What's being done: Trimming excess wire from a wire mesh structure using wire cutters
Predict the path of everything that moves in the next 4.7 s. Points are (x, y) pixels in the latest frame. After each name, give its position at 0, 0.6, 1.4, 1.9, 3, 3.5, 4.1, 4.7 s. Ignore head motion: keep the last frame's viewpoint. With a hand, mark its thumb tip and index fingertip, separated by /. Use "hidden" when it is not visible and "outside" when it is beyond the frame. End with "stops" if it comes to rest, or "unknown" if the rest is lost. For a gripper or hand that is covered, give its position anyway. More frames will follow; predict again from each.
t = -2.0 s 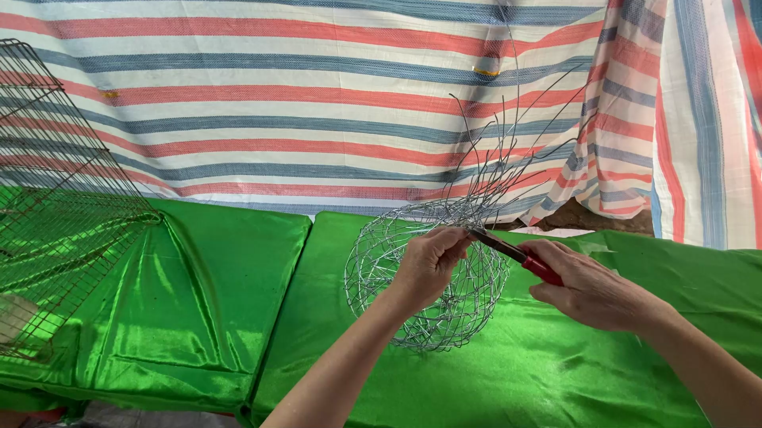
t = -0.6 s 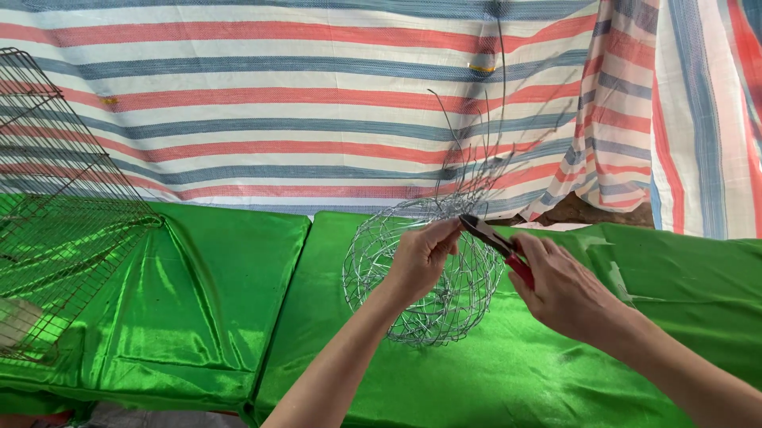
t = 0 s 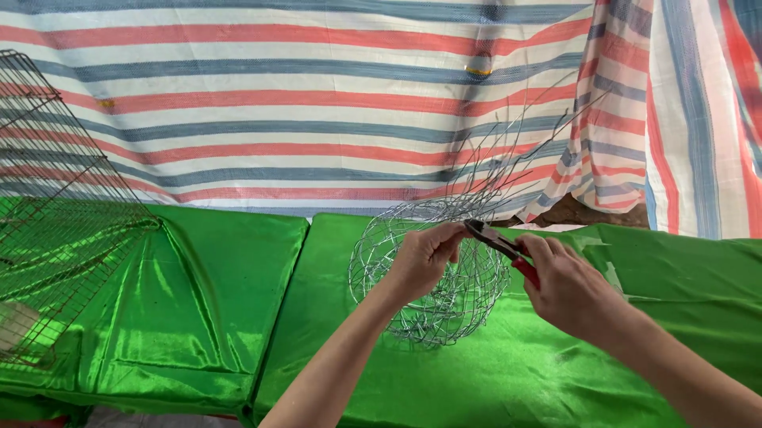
red-handled wire cutters: (514, 253) (515, 275) (509, 255) (505, 254) (501, 254) (509, 264) (500, 252) (507, 243)
right hand: (525, 282)/(521, 245) (511, 306)/(492, 291) (523, 286)/(522, 245) (511, 282)/(517, 241) (507, 287)/(508, 258) (511, 292)/(507, 275) (506, 279)/(511, 261) (531, 241)/(529, 217)

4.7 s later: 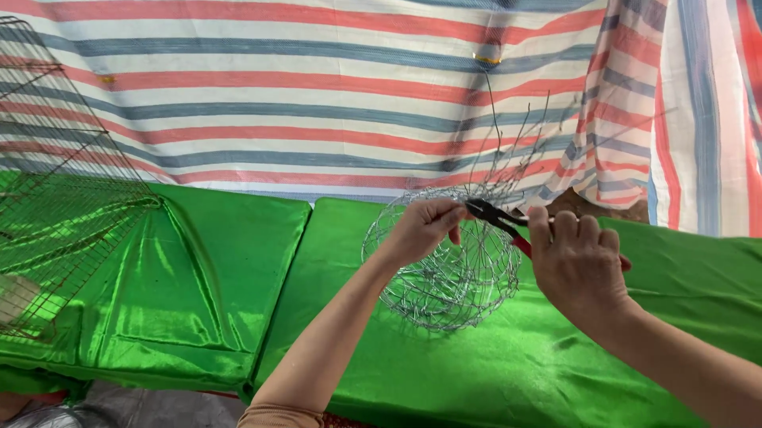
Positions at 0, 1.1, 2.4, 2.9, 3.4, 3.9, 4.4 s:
red-handled wire cutters: (519, 231) (526, 230) (508, 245) (510, 240) (515, 236) (508, 246) (514, 239)
left hand: (464, 214)/(474, 221) (467, 211)/(476, 214) (463, 210)/(473, 204) (458, 210)/(469, 203) (465, 214)/(475, 205) (459, 216)/(469, 207) (466, 212)/(476, 203)
right hand: (545, 229)/(544, 204) (564, 230)/(552, 205) (514, 280)/(510, 248) (520, 271)/(507, 252) (528, 262)/(533, 220) (504, 272)/(488, 260) (529, 268)/(531, 237)

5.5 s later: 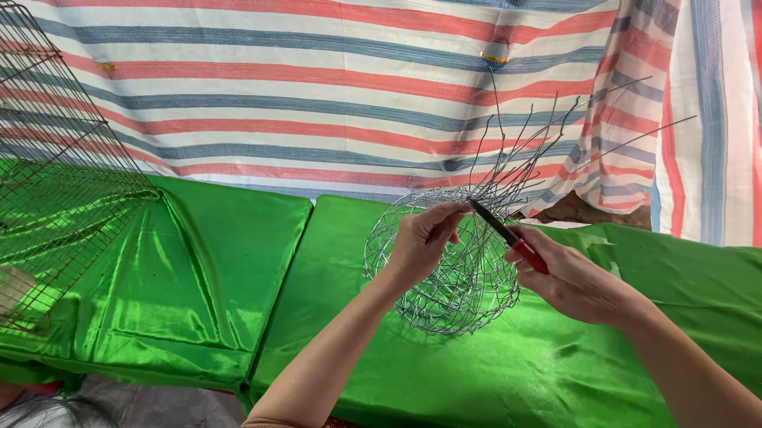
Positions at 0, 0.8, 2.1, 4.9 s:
silver wire mesh ball: (444, 258) (432, 257) (434, 264) (419, 261)
red-handled wire cutters: (516, 243) (510, 208) (559, 338) (547, 325)
left hand: (459, 217)/(468, 204) (443, 215)/(451, 206) (442, 228)/(445, 221) (465, 232)/(457, 204)
right hand: (516, 272)/(500, 238) (491, 231)/(486, 204) (550, 348)/(539, 319) (553, 313)/(522, 313)

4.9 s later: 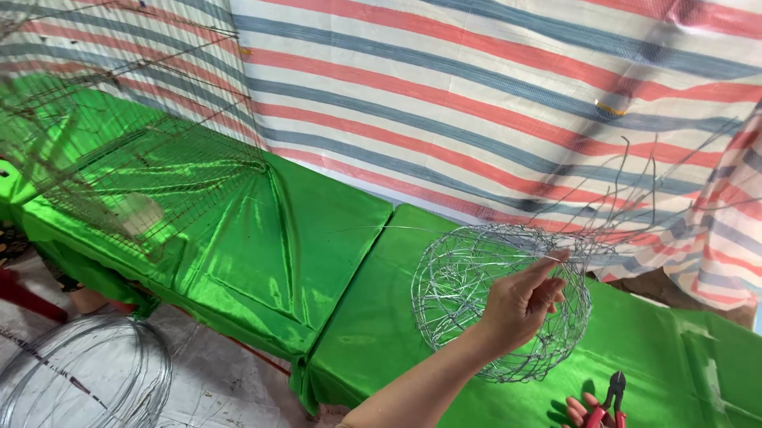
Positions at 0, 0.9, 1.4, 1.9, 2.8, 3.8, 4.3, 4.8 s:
red-handled wire cutters: (611, 410) (603, 325) (610, 313) (612, 327) (591, 343) (633, 316) (618, 305) (582, 296)
left hand: (559, 284)/(561, 253) (547, 293)/(553, 265) (554, 293)/(558, 277) (561, 295)/(563, 281) (555, 299)/(571, 288) (551, 287)/(566, 283) (546, 276)/(567, 265) (520, 267)/(532, 254)
right hand: (622, 399)/(583, 387) (607, 351)/(636, 296) (655, 334)/(645, 283) (611, 354)/(643, 303) (583, 372)/(578, 332) (652, 331)/(630, 281) (620, 330)/(624, 273) (572, 327)/(599, 280)

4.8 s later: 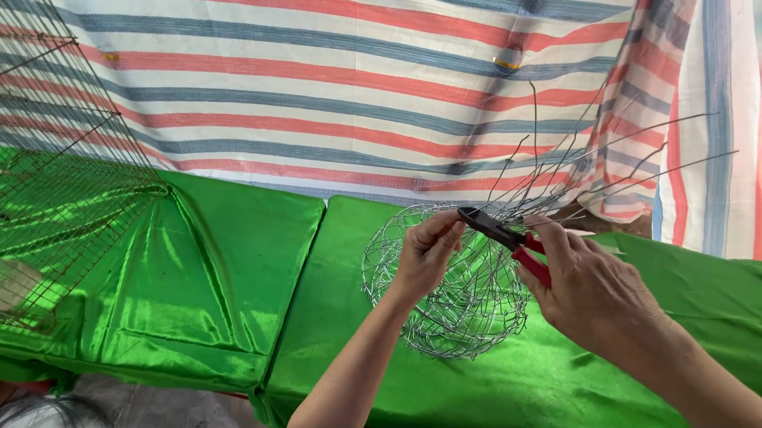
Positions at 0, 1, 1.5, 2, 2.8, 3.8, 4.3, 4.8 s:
red-handled wire cutters: (520, 244) (514, 256) (529, 233) (515, 245) (531, 241) (534, 245) (511, 266) (533, 241)
left hand: (462, 230)/(470, 214) (469, 228)/(479, 216) (472, 223)/(484, 215) (463, 225)/(475, 214) (470, 224)/(481, 213) (472, 225)/(475, 234) (467, 231)/(477, 222) (466, 226)/(477, 211)
right hand: (518, 275)/(532, 225) (516, 287)/(513, 224) (555, 239)/(529, 214) (511, 279)/(513, 249) (557, 249)/(542, 230) (552, 252)/(538, 225) (500, 294)/(509, 287) (553, 252)/(528, 216)

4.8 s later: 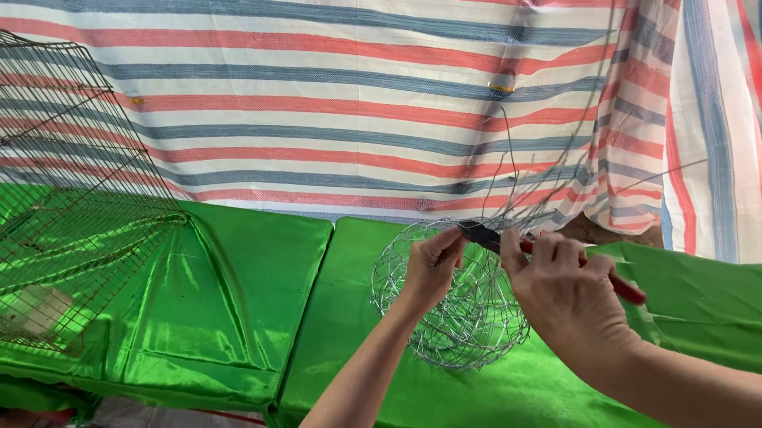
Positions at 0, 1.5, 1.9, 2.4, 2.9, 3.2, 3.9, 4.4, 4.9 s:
red-handled wire cutters: (524, 250) (520, 255) (524, 254) (525, 251) (515, 256) (515, 257) (516, 259) (509, 256) (523, 273)
left hand: (463, 240)/(473, 226) (511, 214)/(503, 215) (523, 188)/(523, 188) (518, 196)/(521, 189) (521, 212)/(521, 196) (526, 204)/(524, 198) (520, 196)/(520, 193) (505, 194)/(523, 172) (473, 246)/(476, 236)
right hand: (543, 259)/(517, 226) (532, 278)/(503, 228) (537, 284)/(508, 226) (531, 281)/(509, 224) (531, 286)/(508, 231) (530, 288)/(508, 231) (525, 276)/(507, 227) (519, 278)/(503, 226) (523, 297)/(519, 238)

